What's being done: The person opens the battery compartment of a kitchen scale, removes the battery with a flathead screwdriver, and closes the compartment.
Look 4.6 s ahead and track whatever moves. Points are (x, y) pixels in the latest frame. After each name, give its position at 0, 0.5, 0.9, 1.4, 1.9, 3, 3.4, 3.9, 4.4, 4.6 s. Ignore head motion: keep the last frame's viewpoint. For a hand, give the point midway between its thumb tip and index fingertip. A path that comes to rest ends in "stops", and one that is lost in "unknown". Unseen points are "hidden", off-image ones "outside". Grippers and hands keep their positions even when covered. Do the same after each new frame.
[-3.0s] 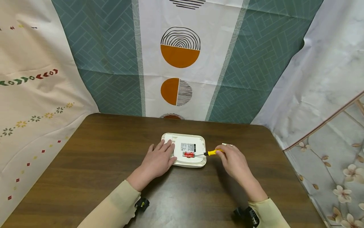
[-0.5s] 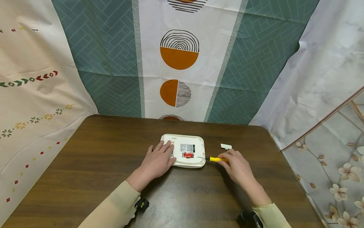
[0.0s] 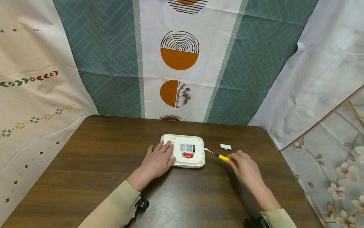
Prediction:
yellow-handled flathead screwdriver: (222, 157) (239, 153) (248, 154) (250, 157) stops
right hand: (226, 162) (242, 160) (251, 162) (253, 163) (252, 164) (242, 151) (228, 148) (212, 148) (198, 149) (194, 151)

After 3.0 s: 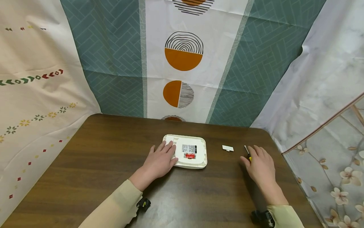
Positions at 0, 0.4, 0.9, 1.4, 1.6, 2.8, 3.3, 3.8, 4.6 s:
right hand: (244, 153) (230, 149) (215, 149) (200, 150) (196, 152) (194, 157) (195, 157) (196, 158) (199, 157)

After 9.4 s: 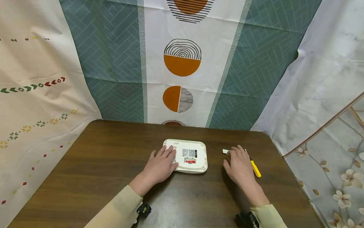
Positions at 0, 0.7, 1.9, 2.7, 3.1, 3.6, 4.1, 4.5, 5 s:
red battery: (191, 161) (191, 161) (191, 161) (190, 162) (190, 161) (191, 162) (196, 160) (201, 159) (209, 158)
right hand: (226, 158) (204, 158) (195, 162) (191, 163) (192, 164) (193, 165) (198, 164) (204, 163) (211, 163)

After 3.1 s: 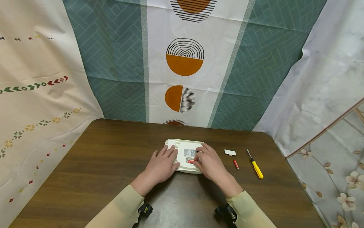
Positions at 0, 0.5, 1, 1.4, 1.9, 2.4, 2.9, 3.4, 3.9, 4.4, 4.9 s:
red battery: (192, 161) (192, 162) (197, 160) (203, 159) (211, 158) (218, 158) (222, 161) (223, 163) (225, 163) stops
right hand: (193, 164) (195, 165) (200, 165) (206, 163) (213, 163) (221, 163) (225, 165) (225, 168) stops

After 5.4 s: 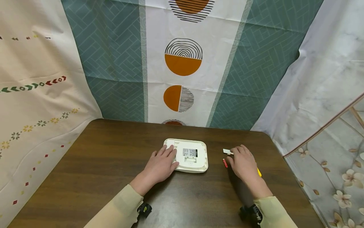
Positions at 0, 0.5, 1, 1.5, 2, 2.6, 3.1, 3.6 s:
white battery compartment cover: (228, 151) (228, 151) (228, 151) (228, 151) (228, 152) (224, 149) (217, 152) (214, 152)
right hand: (229, 156) (233, 151) (231, 153) (231, 155) (232, 156) (227, 153) (221, 155) (218, 156)

